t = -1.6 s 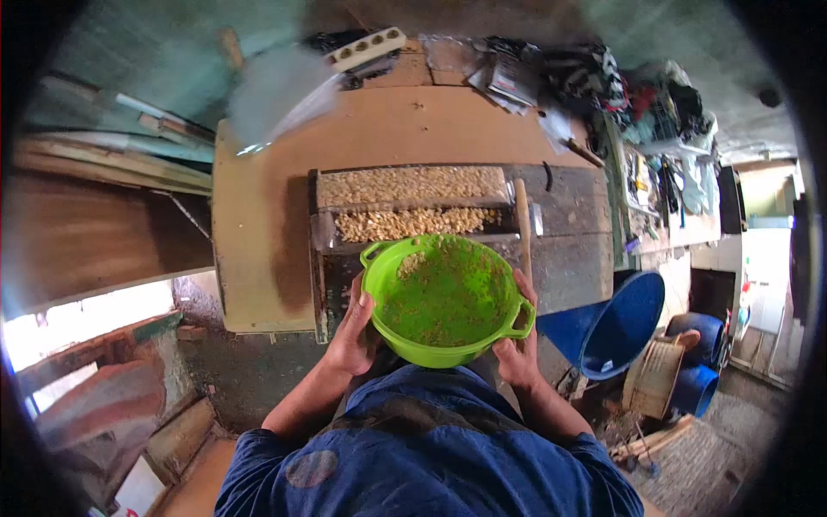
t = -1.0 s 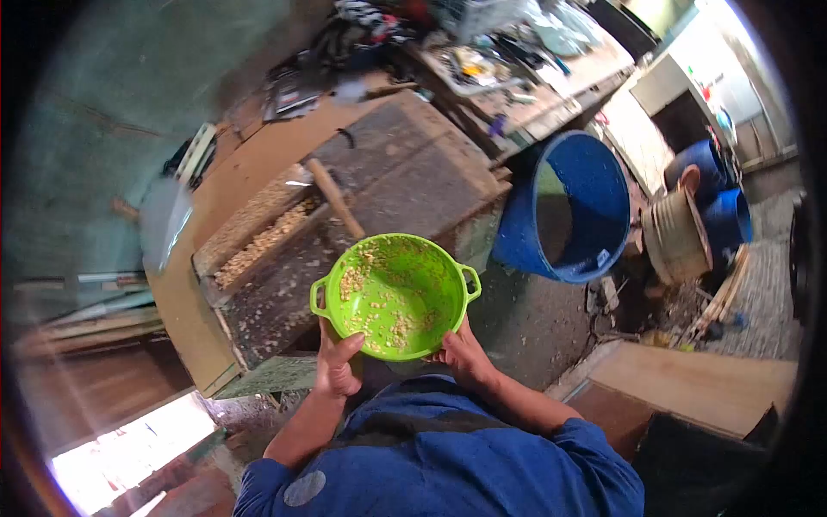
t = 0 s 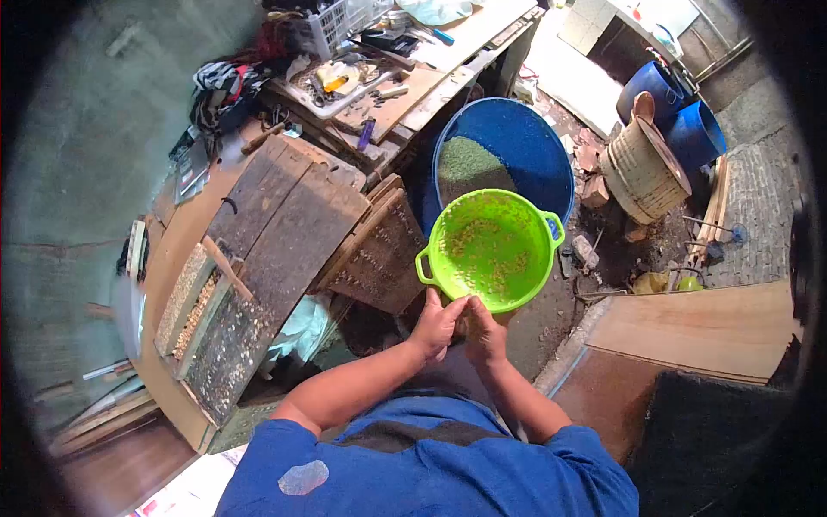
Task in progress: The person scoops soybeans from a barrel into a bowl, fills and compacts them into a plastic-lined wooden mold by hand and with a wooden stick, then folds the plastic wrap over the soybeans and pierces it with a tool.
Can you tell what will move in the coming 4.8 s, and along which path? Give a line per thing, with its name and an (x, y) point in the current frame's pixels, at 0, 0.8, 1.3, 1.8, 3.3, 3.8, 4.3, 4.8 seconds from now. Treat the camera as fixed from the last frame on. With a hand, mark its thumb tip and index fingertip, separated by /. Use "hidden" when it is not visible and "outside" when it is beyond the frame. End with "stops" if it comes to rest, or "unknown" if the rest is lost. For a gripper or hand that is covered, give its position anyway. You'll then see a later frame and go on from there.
green plastic bowl with two handles: (491, 251) (507, 200) (447, 192) (458, 173) (489, 197) (501, 195) (377, 299) (246, 462)
left hand: (466, 295)/(451, 272) (447, 175)/(431, 157) (449, 173)/(427, 160) (448, 175)/(428, 161) (450, 180)/(426, 161) (498, 225)/(482, 217) (348, 342)/(336, 312) (246, 484)/(247, 463)
right hand: (471, 301)/(500, 280) (504, 213)/(532, 202) (452, 204)/(476, 192) (449, 185)/(472, 179) (507, 212)/(512, 197) (522, 222)/(530, 210) (457, 333)/(463, 234) (284, 485)/(226, 412)

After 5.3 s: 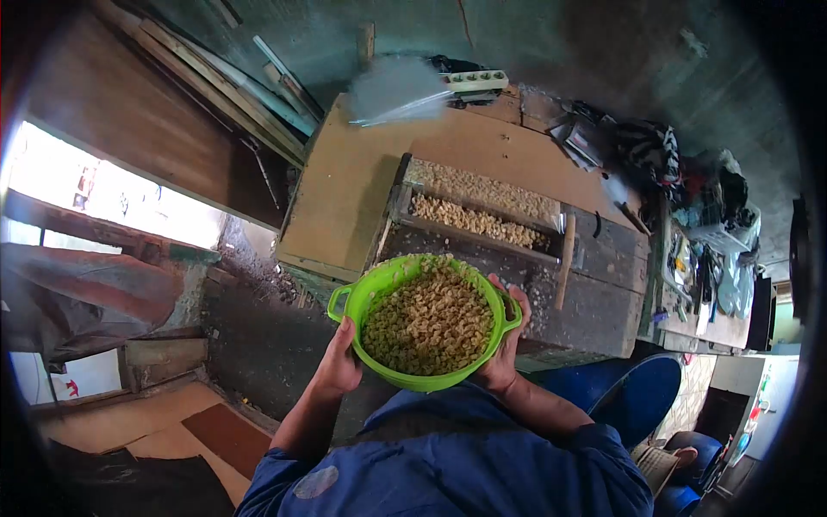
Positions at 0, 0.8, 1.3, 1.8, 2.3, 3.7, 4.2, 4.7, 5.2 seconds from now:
green plastic bowl with two handles: (425, 322) (422, 253) (444, 252) (479, 262) (513, 270) (479, 255) (446, 247) (437, 242) (451, 243)
left hand: (342, 314)/(373, 297) (365, 219)/(394, 228) (390, 219)/(414, 226) (423, 228)/(447, 237) unknown
right hand: (455, 369)/(511, 284) (471, 274)/(509, 239) (495, 267)/(524, 235) (530, 277)/(556, 250) (561, 290)/(583, 262) (522, 271)/(552, 244) (492, 264)/(524, 238) (478, 256)/(512, 231) (493, 257)/(525, 233)

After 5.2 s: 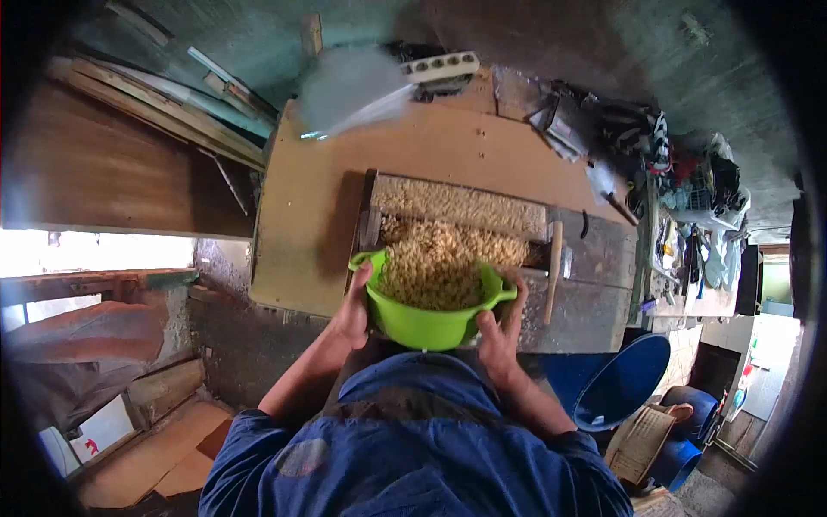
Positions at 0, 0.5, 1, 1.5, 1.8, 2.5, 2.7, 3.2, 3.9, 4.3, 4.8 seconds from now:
green plastic bowl with two handles: (432, 292) (461, 309) (413, 319) (390, 324) (385, 322) (373, 323) (372, 324) (388, 317) (412, 315) stops
left hand: (367, 261)/(400, 260) (403, 286)/(426, 288) (374, 344)/(367, 298) (351, 351)/(342, 309) (347, 344)/(335, 303) (336, 349)/(331, 303) (335, 350)/(330, 306) (355, 342)/(343, 303) (371, 340)/(354, 300) (375, 344)/(357, 306) (379, 348)/(361, 306)
right hand: (479, 314)/(511, 268) (507, 342)/(541, 292) (435, 306)/(441, 279) (355, 313)/(350, 316) (369, 297)/(351, 308) (410, 192)/(408, 202) (392, 216)/(398, 214) (391, 303)/(394, 289) (406, 282)/(394, 294) (478, 223)/(478, 222) (525, 246)/(522, 242)

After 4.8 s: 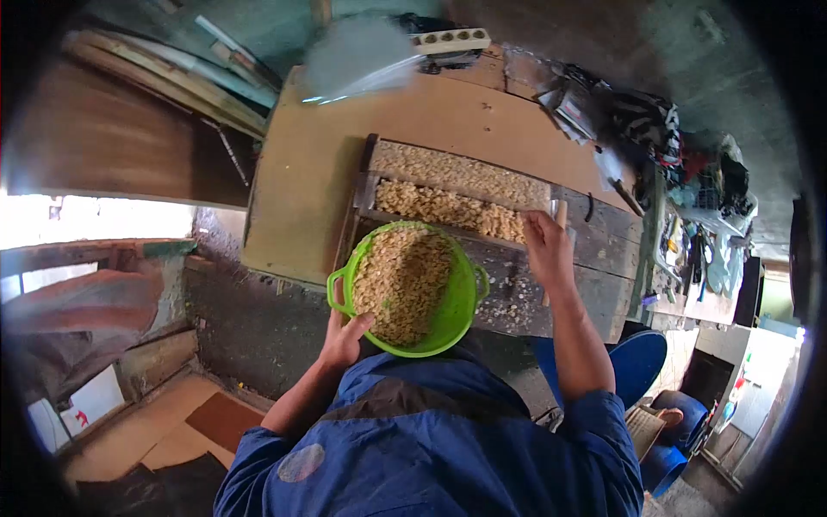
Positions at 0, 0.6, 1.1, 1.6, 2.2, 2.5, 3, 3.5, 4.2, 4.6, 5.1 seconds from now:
green plastic bowl with two handles: (410, 288) (383, 295) (369, 292) (347, 296) (334, 294) (336, 294) (343, 296) (354, 295) (363, 293) (369, 292) (374, 292)
left hand: (368, 316)/(353, 272) (348, 323)/(332, 276) (331, 319)/(315, 277) (309, 325)/(297, 285) (296, 327)/(288, 286) (297, 327)/(287, 288) (301, 327)/(287, 290) (309, 325)/(295, 286) (319, 324)/(312, 281) (323, 322)/(312, 280) (325, 322)/(314, 281)
right hand: (528, 220)/(525, 216) (366, 336)/(367, 326) (364, 294)/(365, 291) (382, 183)/(387, 182) (377, 208)/(378, 195) (385, 206)/(384, 187) (405, 209)/(406, 194) (423, 213)/(424, 197) (456, 223)/(459, 206) (463, 225)/(466, 209) (492, 233)/(492, 215)

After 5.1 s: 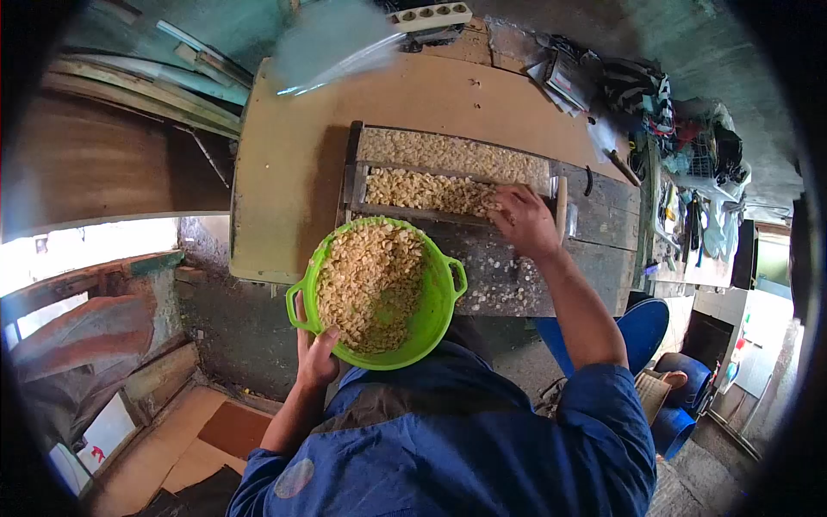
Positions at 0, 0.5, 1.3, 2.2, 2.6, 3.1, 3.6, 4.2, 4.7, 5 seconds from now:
green plastic bowl with two handles: (377, 292) (381, 292) (388, 293) (457, 291) (457, 293) (457, 290) (467, 287) (472, 289) (468, 290) (461, 291)
left hand: (330, 332)/(311, 287) (334, 328)/(316, 284) (351, 332)/(326, 284) (416, 321)/(392, 272) (416, 324)/(392, 278) (416, 324)/(390, 278) (434, 319)/(405, 271) (437, 321)/(402, 276) (432, 323)/(400, 277) (428, 326)/(395, 281)
right hand: (494, 216)/(493, 197) (528, 212)/(524, 196) (435, 277)/(410, 257) (451, 291)/(433, 299) (521, 198)/(505, 196) (552, 199)/(544, 195) (537, 227)/(528, 219) (434, 315)/(423, 314) (516, 204)/(509, 205) (530, 197)/(524, 190)

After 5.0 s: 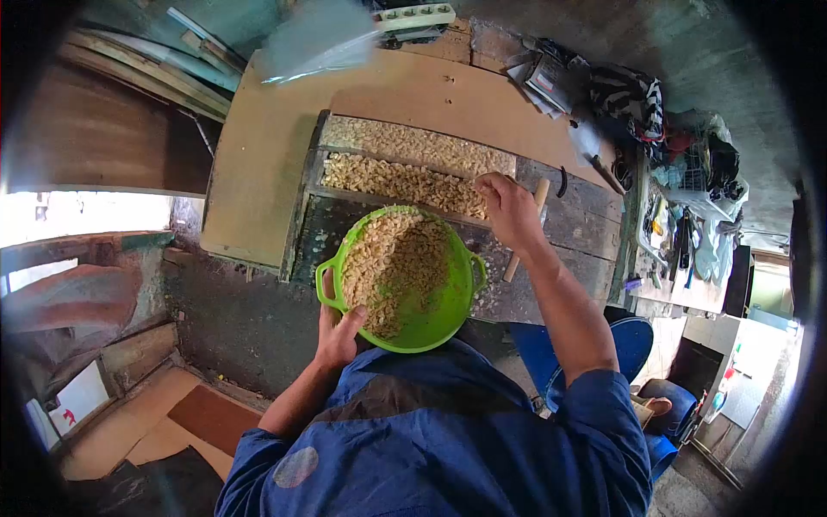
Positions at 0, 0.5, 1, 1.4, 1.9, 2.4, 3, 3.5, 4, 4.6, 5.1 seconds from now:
left hand: (361, 308)/(339, 262) (357, 310)/(333, 265) (359, 310)/(340, 262) (360, 307)/(340, 261) (368, 305)/(348, 257) (363, 308)/(344, 264) (367, 307)/(350, 259) (362, 310)/(343, 265) (363, 308)/(347, 264) (351, 311)/(332, 266) (343, 311)/(324, 265)
right hand: (485, 188)/(481, 181) (483, 207)/(484, 194) (501, 209)/(499, 197) (519, 206)/(515, 198) (456, 246)/(454, 235) (515, 208)/(515, 198) (530, 220)/(524, 208) (502, 199)/(498, 187) (535, 214)/(525, 201) (478, 201)/(464, 183) (402, 265)/(392, 254)

